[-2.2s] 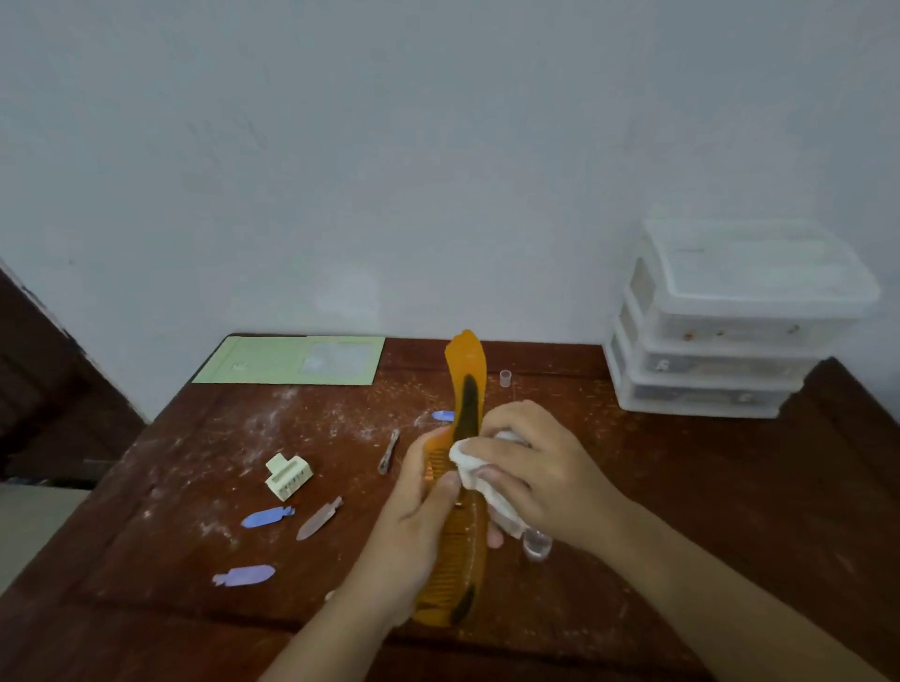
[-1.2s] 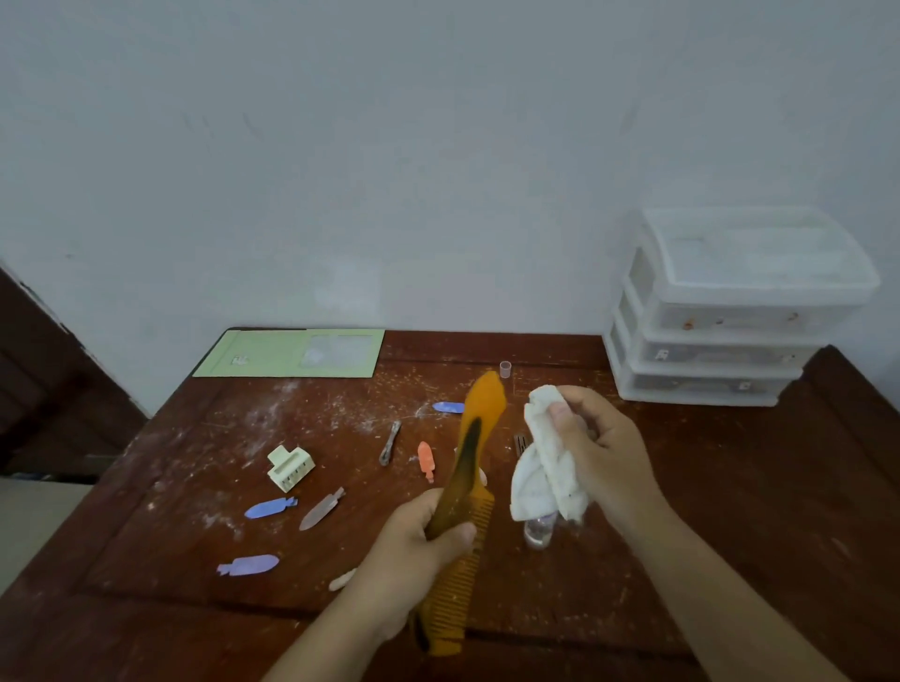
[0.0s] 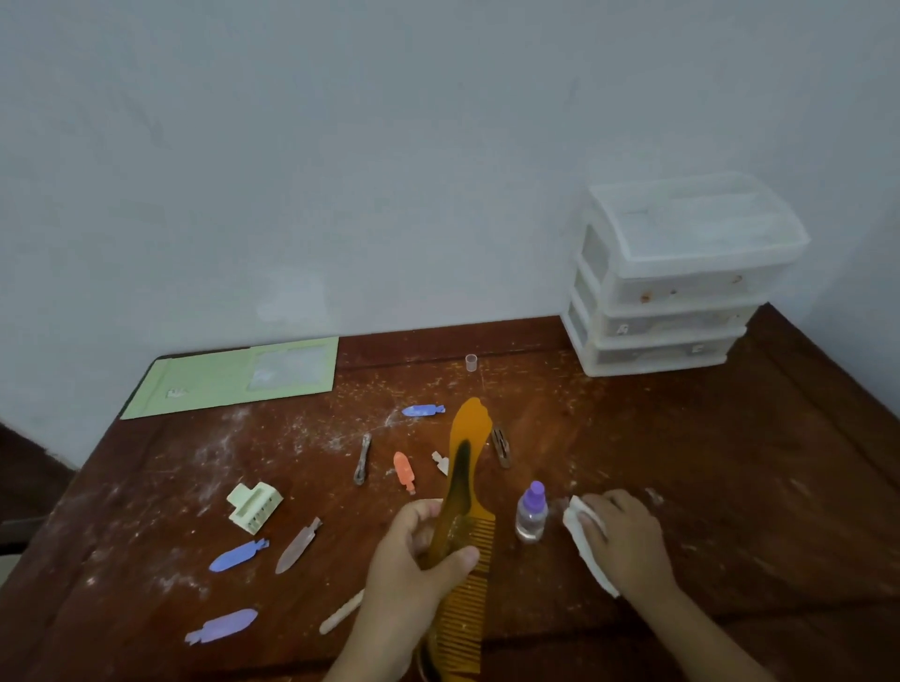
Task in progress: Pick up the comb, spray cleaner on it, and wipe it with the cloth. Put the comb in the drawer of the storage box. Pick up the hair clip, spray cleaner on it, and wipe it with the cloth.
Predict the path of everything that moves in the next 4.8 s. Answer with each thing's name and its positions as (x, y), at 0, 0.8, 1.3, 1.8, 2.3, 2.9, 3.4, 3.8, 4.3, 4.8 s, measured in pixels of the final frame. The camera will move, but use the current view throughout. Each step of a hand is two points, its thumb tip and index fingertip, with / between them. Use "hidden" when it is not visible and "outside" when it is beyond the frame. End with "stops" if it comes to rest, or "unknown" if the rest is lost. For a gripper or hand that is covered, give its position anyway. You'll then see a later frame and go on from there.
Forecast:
orange and black comb: (463, 541) (565, 433) (648, 432) (714, 329) (696, 319) (684, 292) stops
white cloth: (588, 541) (616, 535) stops
translucent plastic drawer with stickers: (695, 287) (695, 287) (708, 299) (751, 358) (742, 362) (714, 329) (706, 319) stops
small spray bottle with purple top: (532, 512) (532, 512) (532, 512) (532, 512) (532, 512) (532, 512) (532, 512) (532, 512) (533, 534) (521, 627)
long thin beige hair clip: (343, 612) (343, 612) (343, 612) (343, 612) (343, 612) (343, 612) (343, 612) (343, 612) (343, 612) (358, 625)
left hand: (480, 549)/(464, 512) (572, 424)/(573, 401) (651, 425)/(655, 405) (740, 323)/(732, 309) (710, 321)/(687, 303) (684, 329)/(662, 292) (645, 368)/(614, 331) (481, 567)/(439, 533) (475, 615)/(435, 563) (370, 579)/(387, 563)
right hand: (586, 517)/(582, 518) (696, 304)/(702, 305) (711, 277)/(695, 293) (758, 352)/(749, 356) (764, 349)/(762, 354) (744, 306)/(736, 318) (724, 368)/(719, 373) (562, 533)/(550, 471) (513, 537)/(532, 487) (480, 617)/(494, 530)

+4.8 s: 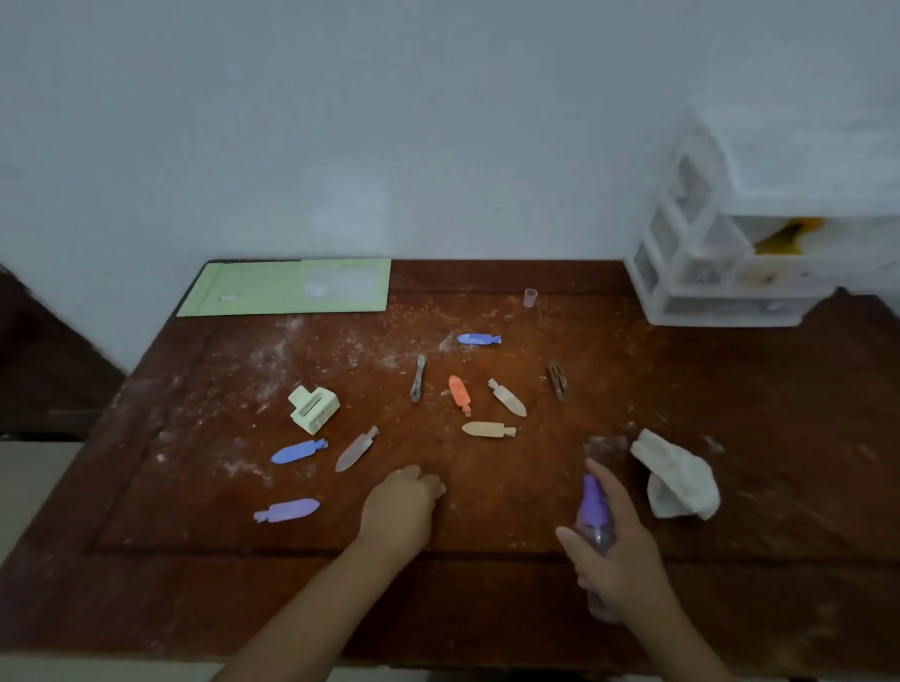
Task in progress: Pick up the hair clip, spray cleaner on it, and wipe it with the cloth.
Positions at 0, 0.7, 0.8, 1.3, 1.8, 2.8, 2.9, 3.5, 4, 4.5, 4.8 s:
white cloth: (678, 477) (678, 477) (678, 477) (678, 477) (678, 477) (678, 477) (678, 477) (661, 461) (696, 448) (804, 516) (889, 478)
small spray bottle with purple top: (598, 539) (494, 565) (491, 570) (536, 576) (520, 584) (557, 529) (547, 513) (557, 513) stops
long thin beige hair clip: (425, 517) (446, 547) (443, 552) (451, 559) (469, 558) (470, 542) (468, 535) (479, 477) (622, 459) (773, 520) (709, 498)
left hand: (432, 486)/(445, 475) (432, 554)/(433, 555) (427, 562)/(430, 564) (426, 556)/(432, 561) (440, 552)/(449, 544) (441, 550)/(448, 540) (444, 553)/(450, 543) (446, 497)/(454, 483) (602, 464)/(625, 447) (786, 509)/(806, 502) (668, 484)/(695, 475)
right hand: (548, 528)/(571, 450) (469, 551)/(464, 481) (468, 557)/(462, 490) (510, 569)/(510, 499) (493, 568)/(495, 498) (524, 522)/(553, 455) (517, 514)/(534, 458) (639, 495)/(668, 460) (706, 459)/(683, 411) (777, 511)/(794, 509) (872, 476)/(890, 475)

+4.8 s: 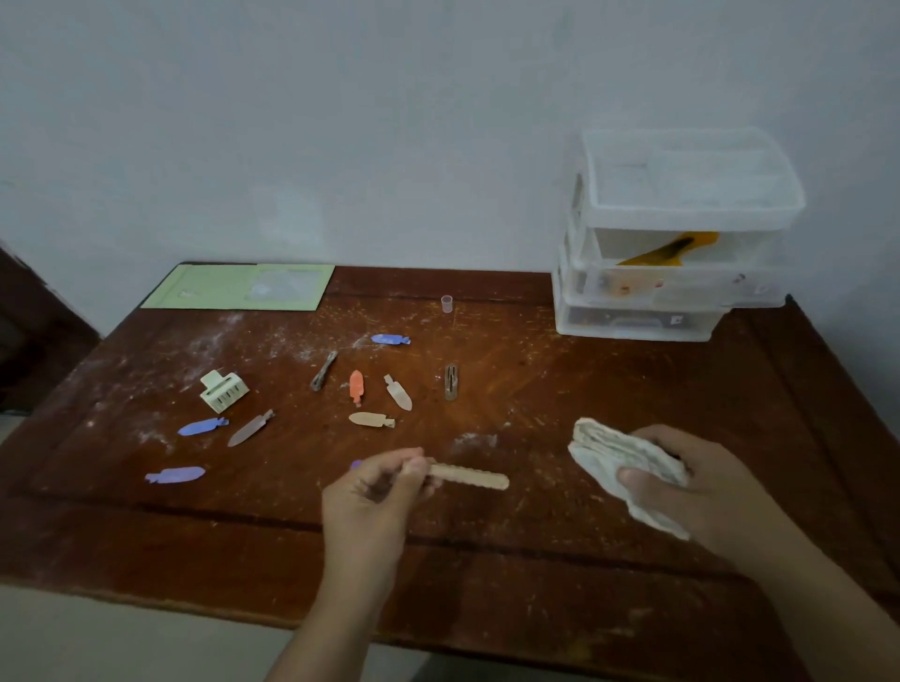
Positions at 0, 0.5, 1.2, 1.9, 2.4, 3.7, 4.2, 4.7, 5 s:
white cloth: (627, 468) (556, 484) (513, 447) (585, 451) (515, 471) (557, 490) (547, 508) (531, 520) (585, 496)
long thin beige hair clip: (464, 475) (501, 472) (460, 441) (443, 442) (500, 494) (510, 495) (503, 486) (495, 504) (520, 509)
left hand: (419, 458)/(431, 448) (474, 458)/(490, 450) (425, 427)/(432, 415) (458, 459)/(473, 470) (497, 492)/(502, 537) (481, 499)/(494, 542) (498, 487)/(497, 514) (496, 508)/(493, 526) (496, 519)/(501, 542)
right hand: (604, 464)/(607, 461) (527, 488)/(527, 477) (489, 450)/(492, 446) (566, 438)/(567, 435) (514, 482)/(494, 456) (550, 473)/(537, 453) (545, 494)/(516, 459) (543, 536)/(508, 485) (562, 469)/(542, 454)

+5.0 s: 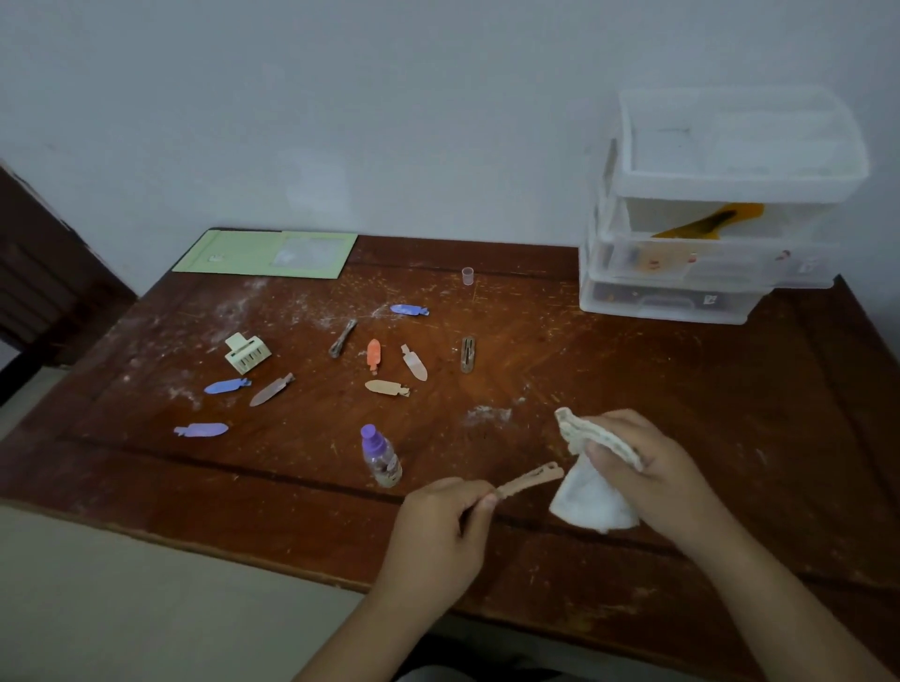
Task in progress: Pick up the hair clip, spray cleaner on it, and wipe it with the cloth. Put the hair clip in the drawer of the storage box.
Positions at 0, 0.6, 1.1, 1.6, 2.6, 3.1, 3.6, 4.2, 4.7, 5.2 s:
white cloth: (593, 472) (566, 509) (572, 555) (573, 556) (568, 485) (571, 482) stops
long thin beige hair clip: (526, 481) (511, 496) (514, 532) (506, 511) (508, 409) (727, 199) hidden hidden hidden hidden
tan leaf-shaped hair clip: (387, 388) (387, 388) (387, 388) (387, 388) (387, 388) (387, 388) (387, 388) (387, 388) (401, 353) (434, 403)
left hand: (501, 489)/(504, 512) (477, 502)/(496, 499) (488, 513)/(510, 521) (468, 492)/(481, 491) (504, 404)/(517, 418) (710, 193)/(705, 212) (652, 219)/(656, 204) (303, 419)/(308, 388) (316, 408)/(327, 388) (441, 406)/(444, 412)
right hand: (572, 444)/(552, 428) (550, 501)/(536, 484) (541, 539)/(506, 507) (548, 529)/(513, 509) (537, 462)/(550, 420) (708, 276)/(733, 259) (705, 266)/(728, 253) (387, 384)/(394, 362) (408, 372)/(409, 358) (412, 416)/(418, 422)

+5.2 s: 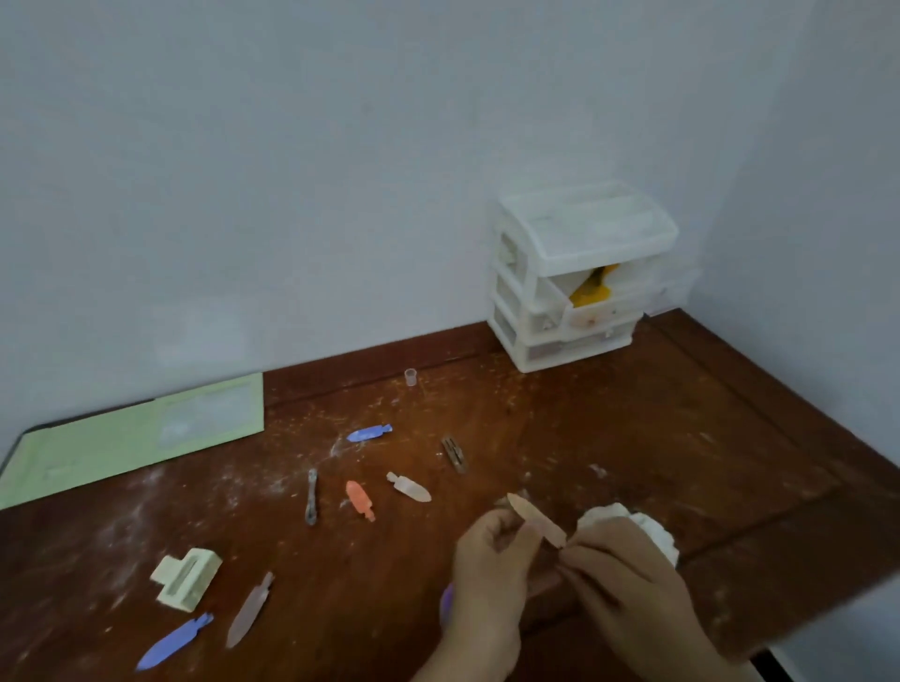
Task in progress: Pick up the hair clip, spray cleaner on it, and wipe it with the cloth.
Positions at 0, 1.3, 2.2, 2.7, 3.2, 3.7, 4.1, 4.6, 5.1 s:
white cloth: (636, 530) (624, 552) (649, 536) (604, 578) (577, 610) (570, 638) (603, 630) (603, 607) (619, 578)
tan leaf-shaped hair clip: (536, 519) hidden (601, 536) (554, 555) (524, 599) (531, 587) (536, 578) (543, 566) (516, 557)
left hand: (532, 518)/(549, 523) (615, 568)/(644, 548) (583, 558)/(628, 544) (536, 563)/(554, 560) (525, 613)/(542, 618) (538, 638)/(552, 637) (555, 626)/(572, 610) (520, 549)/(527, 548) (524, 559)/(533, 571)
right hand: (553, 544)/(544, 547) (622, 522)/(600, 513) (642, 484)/(607, 484) (567, 558)/(568, 538) (594, 590)/(549, 572) (538, 649)/(515, 629) (575, 638)/(543, 596) (577, 593)/(559, 542) (578, 552)/(581, 537)

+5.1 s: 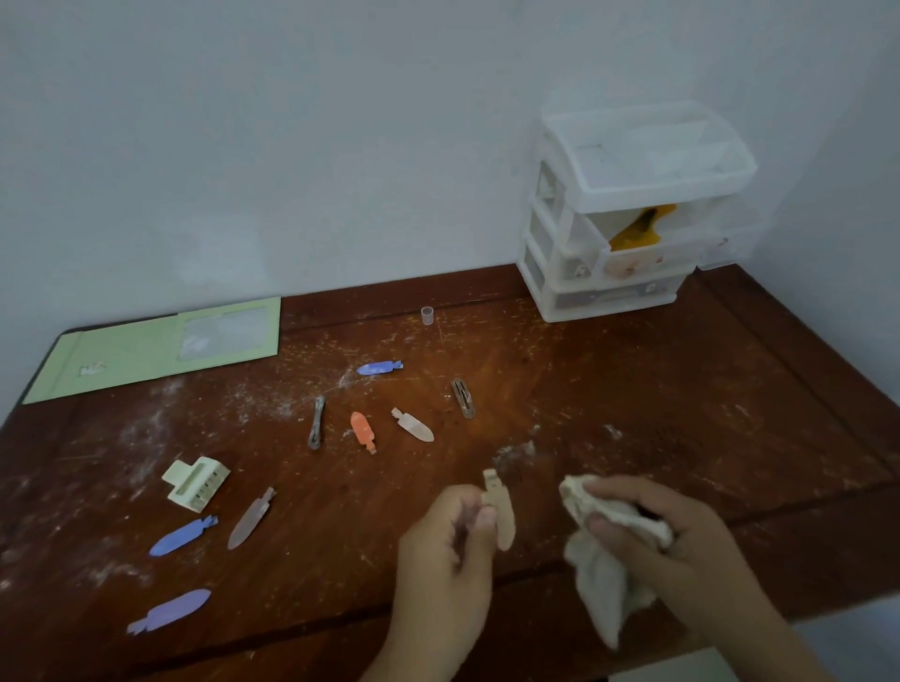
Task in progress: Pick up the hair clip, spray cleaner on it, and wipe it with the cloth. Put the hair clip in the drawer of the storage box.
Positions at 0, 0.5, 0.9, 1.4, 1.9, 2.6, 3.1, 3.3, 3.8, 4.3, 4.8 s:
white cloth: (607, 550) (635, 523) (617, 501) hidden hidden (640, 509) stops
small spray bottle with purple top: (443, 541) (443, 541) (443, 541) (443, 541) (443, 541) (443, 541) (531, 534) (558, 529) (491, 590) (494, 594) (495, 604)
tan leaf-shaped hair clip: (499, 510) (601, 552) (577, 467) (676, 206) hidden hidden hidden hidden hidden hidden hidden
pale pink leaf-shaped hair clip: (413, 425) (413, 425) (413, 425) (413, 425) (413, 425) (413, 425) (413, 425) (412, 429) (427, 586) (434, 595) (448, 597)
left hand: (504, 515)/(515, 528) (600, 553)/(598, 560) (566, 455)/(588, 467) (665, 197)/(659, 213) (663, 218)/(648, 216) (356, 468)/(354, 445) (385, 405)/(394, 403) (398, 419)/(397, 427) (410, 595)/(410, 594) (424, 612)/(424, 612) (436, 614)/(436, 613)
right hand: (566, 516)/(572, 501) (612, 453)/(606, 471) (602, 506)/(586, 458) (694, 239)/(698, 230) (696, 242)/(692, 242) (415, 568)/(427, 482) (500, 531)/(506, 469) (517, 523)/(537, 444) (469, 592)/(466, 519) (476, 607)/(469, 541) (474, 613)/(469, 546)

